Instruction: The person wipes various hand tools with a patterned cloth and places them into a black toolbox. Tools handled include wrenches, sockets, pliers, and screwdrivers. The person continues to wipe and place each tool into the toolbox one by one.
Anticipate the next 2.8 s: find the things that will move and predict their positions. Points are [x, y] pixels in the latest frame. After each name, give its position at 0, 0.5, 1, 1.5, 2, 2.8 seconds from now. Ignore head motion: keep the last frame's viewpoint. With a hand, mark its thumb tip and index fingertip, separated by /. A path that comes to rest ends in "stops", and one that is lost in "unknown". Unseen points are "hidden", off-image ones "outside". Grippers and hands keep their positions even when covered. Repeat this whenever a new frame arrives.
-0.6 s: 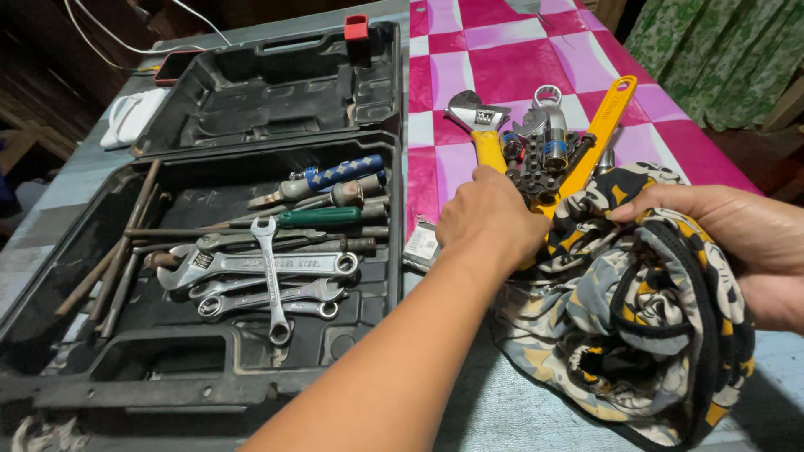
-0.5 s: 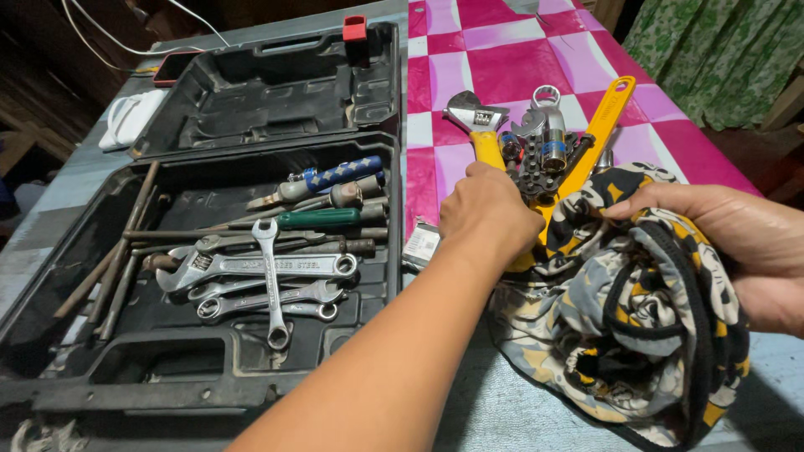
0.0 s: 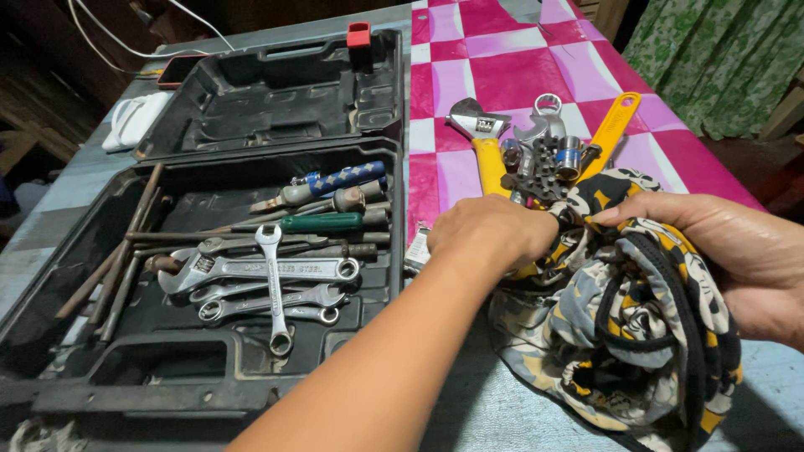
black, yellow and white patterned cloth: [622, 314] [611, 311] [585, 281] [580, 264] [601, 253] [554, 322]
large silver combination wrench: [523, 178] [492, 196] [527, 197] [532, 212] [533, 215] [490, 232]
left hand: [541, 225]/[497, 231] [482, 217]/[464, 232] [537, 211]/[522, 240] [535, 224]/[507, 251] [499, 253]/[462, 281] [440, 126]/[449, 146]
right hand: [600, 221]/[568, 236] [600, 213]/[562, 229] [539, 179]/[525, 194] [566, 159]/[554, 174] [601, 128]/[580, 146] [502, 267]/[484, 281]

